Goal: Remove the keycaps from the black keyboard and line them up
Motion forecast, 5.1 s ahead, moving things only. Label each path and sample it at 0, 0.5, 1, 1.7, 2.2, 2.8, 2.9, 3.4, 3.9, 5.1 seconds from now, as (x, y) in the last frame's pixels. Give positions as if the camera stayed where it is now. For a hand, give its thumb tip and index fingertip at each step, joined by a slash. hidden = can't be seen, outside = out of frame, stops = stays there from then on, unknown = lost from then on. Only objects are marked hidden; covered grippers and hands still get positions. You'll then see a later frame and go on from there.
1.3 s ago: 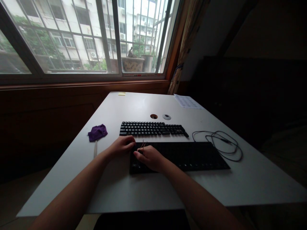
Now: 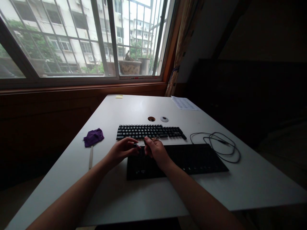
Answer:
wire keycap puller: (148, 142) (148, 139) (150, 137) (147, 142) (147, 143) (147, 143) (147, 143) (146, 143) (146, 143) (137, 165)
black keycap: (135, 145) (133, 143) (128, 139) (116, 143) stops
left hand: (137, 150)/(137, 143) (134, 145)/(134, 141) (129, 142)/(128, 137) (116, 146)/(116, 143) (116, 145)/(116, 141) (116, 144)/(115, 142) (116, 144)/(115, 142) (117, 144)/(115, 142) (117, 142)/(115, 141) (130, 160)/(127, 164)
right hand: (146, 137)/(147, 151) (148, 136)/(148, 149) (150, 135)/(150, 148) (146, 138)/(149, 149) (145, 139)/(148, 150) (145, 139)/(148, 151) (145, 139)/(148, 150) (145, 139)/(148, 151) (145, 140)/(148, 151) (135, 171)/(143, 175)

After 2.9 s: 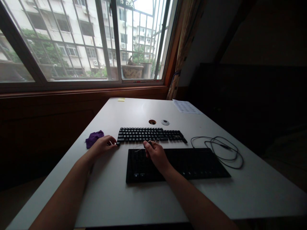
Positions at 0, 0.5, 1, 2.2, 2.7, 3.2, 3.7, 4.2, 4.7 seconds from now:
wire keycap puller: (146, 146) (146, 146) (146, 146) (136, 168) (140, 161) (139, 158) (144, 152) stops
black keycap: (136, 176) (136, 176) (136, 176) hidden (135, 173) (134, 171) (134, 160) (133, 157) (132, 156)
left hand: (117, 146)/(116, 144) (117, 146)/(116, 144) (117, 145)/(116, 143) (130, 162)/(126, 166) (131, 163)/(128, 167) (131, 163)/(128, 167) (131, 159)/(133, 160) (131, 154)/(134, 153) (130, 153)/(131, 149)
right hand: (145, 142)/(148, 153) (145, 142)/(148, 154) (144, 142)/(148, 154) (134, 174)/(142, 178) (135, 164)/(142, 171) (135, 161)/(141, 168) (138, 155)/(144, 162) (138, 153)/(143, 160) (140, 150)/(146, 159)

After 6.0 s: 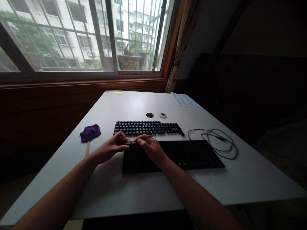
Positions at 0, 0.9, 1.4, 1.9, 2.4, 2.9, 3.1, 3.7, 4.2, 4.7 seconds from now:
wire keycap puller: (141, 140) (139, 144) (138, 146) (142, 140) (149, 135) (146, 139) (143, 136) (128, 132) (128, 137) (127, 137)
black keycap: (129, 144) (125, 143) (124, 144) (124, 140) (121, 130) (118, 131) (119, 132) (122, 132) (123, 139) (123, 139)
left hand: (128, 148)/(125, 142) (126, 146)/(118, 142) (126, 149)/(117, 144) (124, 144)/(115, 141) (119, 132)/(118, 130) (118, 131)/(119, 129) (120, 133)/(120, 129) (118, 133)/(118, 130) (107, 125)/(107, 126) (109, 126)/(109, 127)
right hand: (139, 140)/(135, 143) (136, 147)/(133, 145) (135, 149)/(133, 148) (140, 141)/(138, 141) (147, 135)/(144, 138) (141, 139)/(140, 141) (136, 138)/(135, 138) (122, 136)/(122, 131) (123, 140)/(123, 137) (123, 139)/(125, 137)

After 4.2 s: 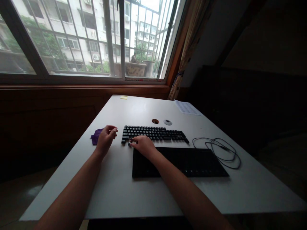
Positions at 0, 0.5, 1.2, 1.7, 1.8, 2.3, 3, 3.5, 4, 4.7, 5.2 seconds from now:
wire keycap puller: (135, 142) (134, 142) (135, 146) (134, 148) (134, 148) (132, 149) (131, 150) (131, 150) (132, 148) (151, 145) (151, 162)
left hand: (117, 129)/(116, 130) (119, 130)/(118, 131) (116, 130)/(116, 131) (117, 130)/(117, 131) (117, 130)/(117, 131) (118, 130)/(118, 131) (119, 130)/(118, 132) (119, 130)/(118, 132) (119, 130)/(118, 131) (123, 133)/(121, 138) (130, 140)/(126, 146)
right hand: (130, 144)/(130, 142) (131, 144)/(132, 141) (132, 149)/(129, 143) (132, 150)/(128, 142) (131, 150)/(128, 142) (130, 150)/(127, 141) (130, 151)/(126, 142) (129, 152)/(126, 143) (131, 150)/(126, 141) (149, 139)/(148, 149) (146, 160)/(148, 168)

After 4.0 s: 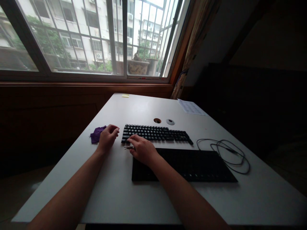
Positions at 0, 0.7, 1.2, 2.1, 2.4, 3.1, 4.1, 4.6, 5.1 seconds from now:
wire keycap puller: (132, 148) (152, 146) (152, 164) (155, 157) (157, 157) (156, 153) (165, 152) (171, 147) (147, 133)
black keycap: hidden (148, 175) (148, 175) (150, 171) (147, 163) (142, 156) (144, 152) (132, 137) (128, 134)
left hand: (119, 129)/(118, 130) (124, 132)/(122, 137) (131, 140)/(127, 146) (132, 143)/(127, 148) (138, 153)/(136, 154) (143, 159)/(144, 153) (142, 156)/(143, 150) (133, 142)/(132, 137) (130, 138)/(129, 133)
right hand: (131, 150)/(127, 141) (150, 139)/(149, 150) (147, 162)/(149, 170) (153, 153)/(152, 163) (160, 152)/(154, 157) (163, 148)/(154, 151) (172, 147)/(161, 149) (171, 146)/(164, 149) (140, 133)/(139, 133)

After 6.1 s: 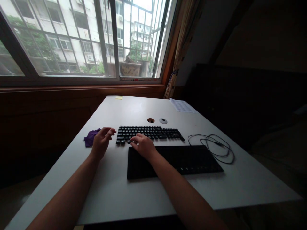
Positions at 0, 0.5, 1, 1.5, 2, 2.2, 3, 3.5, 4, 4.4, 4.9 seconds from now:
wire keycap puller: (135, 142) (134, 144) hidden hidden hidden hidden (132, 147) stops
left hand: (114, 130)/(115, 131) (113, 130)/(115, 132) (113, 130)/(114, 132) (113, 130)/(114, 132) (113, 130)/(115, 132) (113, 130)/(114, 132) (113, 130)/(114, 132) (113, 130)/(114, 133) (113, 130)/(115, 133) (120, 139)/(120, 137) (122, 143)/(124, 140)

